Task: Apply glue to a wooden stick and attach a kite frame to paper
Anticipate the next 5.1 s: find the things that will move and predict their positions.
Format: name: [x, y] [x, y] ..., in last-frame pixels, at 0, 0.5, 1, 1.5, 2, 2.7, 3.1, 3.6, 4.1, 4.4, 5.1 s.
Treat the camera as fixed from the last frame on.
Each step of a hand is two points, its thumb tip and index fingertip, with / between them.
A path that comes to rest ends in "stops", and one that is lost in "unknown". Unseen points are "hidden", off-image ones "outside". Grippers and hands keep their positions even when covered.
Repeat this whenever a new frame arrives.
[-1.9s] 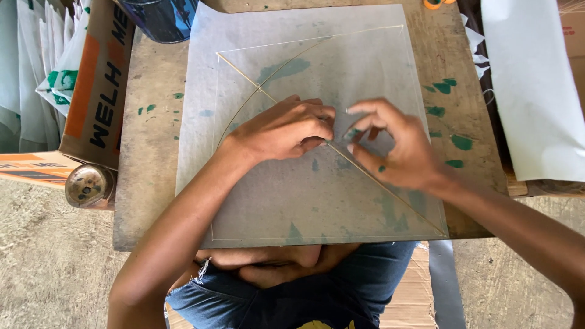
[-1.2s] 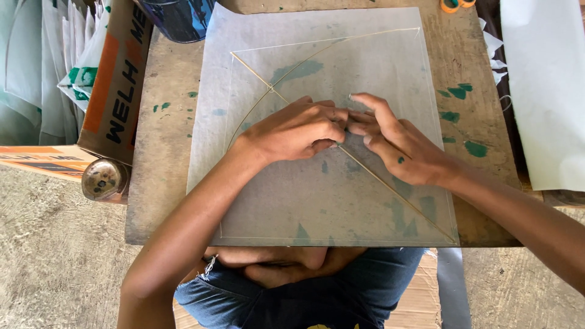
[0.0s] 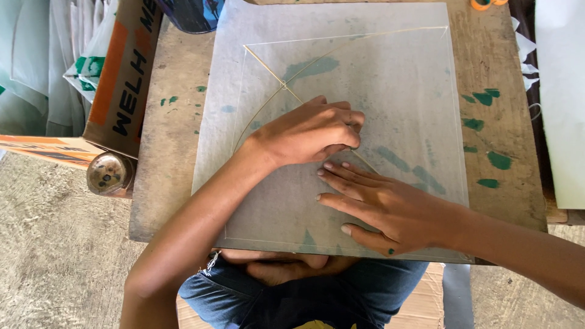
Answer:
left hand: [339, 136]/[333, 149] [336, 137]/[332, 151] [342, 144]/[346, 152] [347, 143]/[345, 152] [347, 143]/[344, 153] [342, 145]/[345, 149] [344, 147]/[342, 150] [343, 143]/[339, 153] [346, 147]/[348, 147] [348, 149]/[352, 147] [349, 154]/[347, 152]
right hand: [346, 230]/[320, 199] [367, 183]/[362, 170] [384, 177]/[371, 150] [392, 174]/[374, 150] [391, 173]/[373, 151] [383, 177]/[369, 151] [387, 181]/[363, 168] [364, 186]/[355, 169] [359, 193]/[352, 168] [360, 192]/[358, 169] [362, 192]/[356, 171]

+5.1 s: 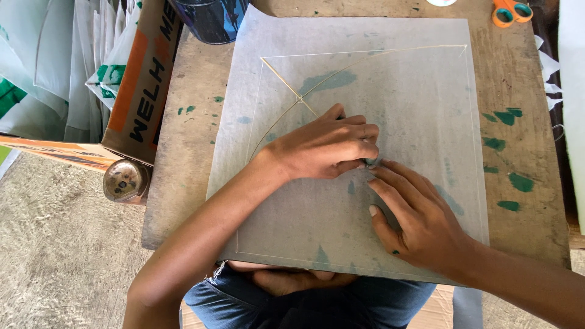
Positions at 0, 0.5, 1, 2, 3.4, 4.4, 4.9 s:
left hand: [362, 164]/[360, 163] [361, 161]/[363, 162] [362, 161]/[361, 162] [363, 160]/[353, 166] [302, 106]/[316, 95] [267, 68]/[277, 63] [262, 57]/[275, 57]
right hand: [375, 205]/[370, 184] [376, 206]/[372, 179] [378, 205]/[379, 181] [375, 207]/[374, 188] [376, 210]/[370, 192] [311, 130]/[297, 115] [304, 127]/[293, 113]

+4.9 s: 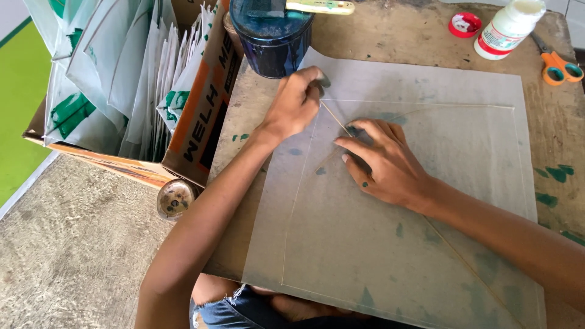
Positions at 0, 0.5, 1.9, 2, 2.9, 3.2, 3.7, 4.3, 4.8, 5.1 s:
left hand: [313, 88]/[325, 89] [313, 90]/[326, 89] [302, 105]/[328, 68] [302, 105]/[328, 70] [303, 105]/[329, 72] [303, 106]/[328, 77] [301, 101]/[328, 78] [318, 95]/[336, 95] [306, 115]/[334, 102] [312, 114]/[340, 104]
right hand: [349, 157]/[338, 143] [347, 156]/[341, 145] [350, 166]/[345, 142] [350, 166]/[345, 143] [349, 169]/[344, 144] [349, 172]/[344, 144] [346, 174]/[344, 143] [344, 176]/[345, 143] stops

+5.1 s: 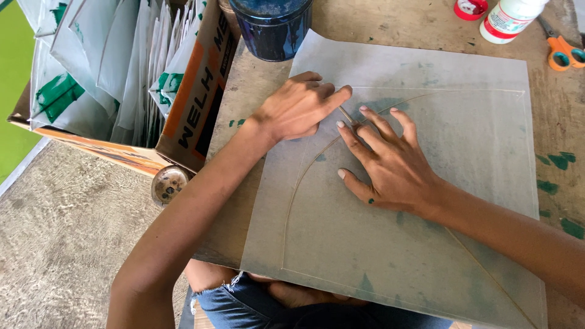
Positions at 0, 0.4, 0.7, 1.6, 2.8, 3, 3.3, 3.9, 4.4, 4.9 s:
bamboo and string kite frame: [402, 180] [404, 178] [407, 176] [411, 178] [415, 175] [416, 173] [414, 176] [420, 184] stops
left hand: [312, 103]/[340, 92] [315, 104]/[343, 94] [314, 102]/[339, 92] [318, 117]/[349, 105] [357, 130]/[379, 118] [357, 138]/[383, 123] [361, 134]/[388, 136] [355, 138]/[389, 143] [367, 159]/[394, 166] [374, 164]/[407, 164]
right hand: [342, 171]/[341, 128] [361, 171]/[359, 113] [380, 191]/[385, 136] [380, 184]/[380, 123] [392, 200]/[390, 129] [398, 198]/[393, 130] [411, 212]/[404, 149] [454, 220]/[438, 171] [474, 224]/[460, 190] [490, 241]/[477, 212]

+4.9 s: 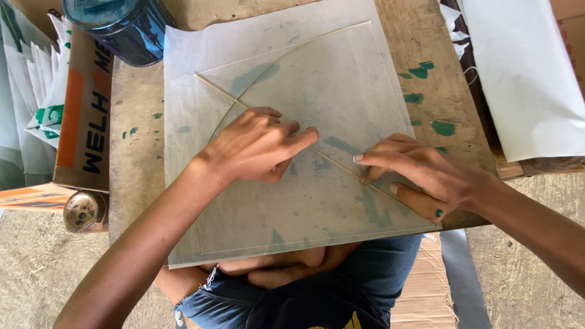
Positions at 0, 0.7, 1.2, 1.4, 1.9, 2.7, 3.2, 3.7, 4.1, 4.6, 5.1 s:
bamboo and string kite frame: [311, 148] [306, 148] [304, 159] stops
left hand: [275, 145]/[302, 136] [326, 42]/[328, 26] [330, 35]/[326, 31] [327, 32]/[323, 29] [328, 34]/[326, 30] [329, 34]/[326, 28] [331, 35]/[325, 30] [333, 35]/[329, 29] [334, 35]/[329, 28] [335, 39]/[330, 29] [330, 34]/[327, 31]
right hand: [387, 183]/[361, 160] [367, 50]/[357, 25] outside outside outside [350, 5]/outside [350, 3]/outside [347, 13]/outside [349, 8]/outside [343, 14]/outside [346, 5]/outside

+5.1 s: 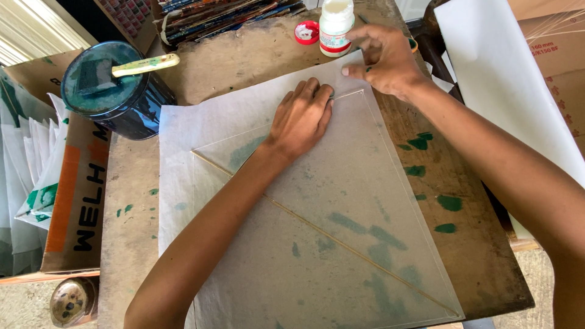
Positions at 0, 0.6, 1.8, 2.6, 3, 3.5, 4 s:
left hand: [328, 101]/[325, 98] [322, 110]/[327, 101] [330, 114]/[328, 106] [331, 118]/[335, 103] [331, 121]/[335, 106] [326, 119]/[330, 111] [327, 119]/[330, 109]
right hand: [342, 74]/[344, 39] [346, 70]/[349, 40] [346, 71]/[348, 42] [346, 72]/[348, 41] [347, 70]/[352, 39] [341, 95]/[343, 60] [351, 92]/[351, 57]

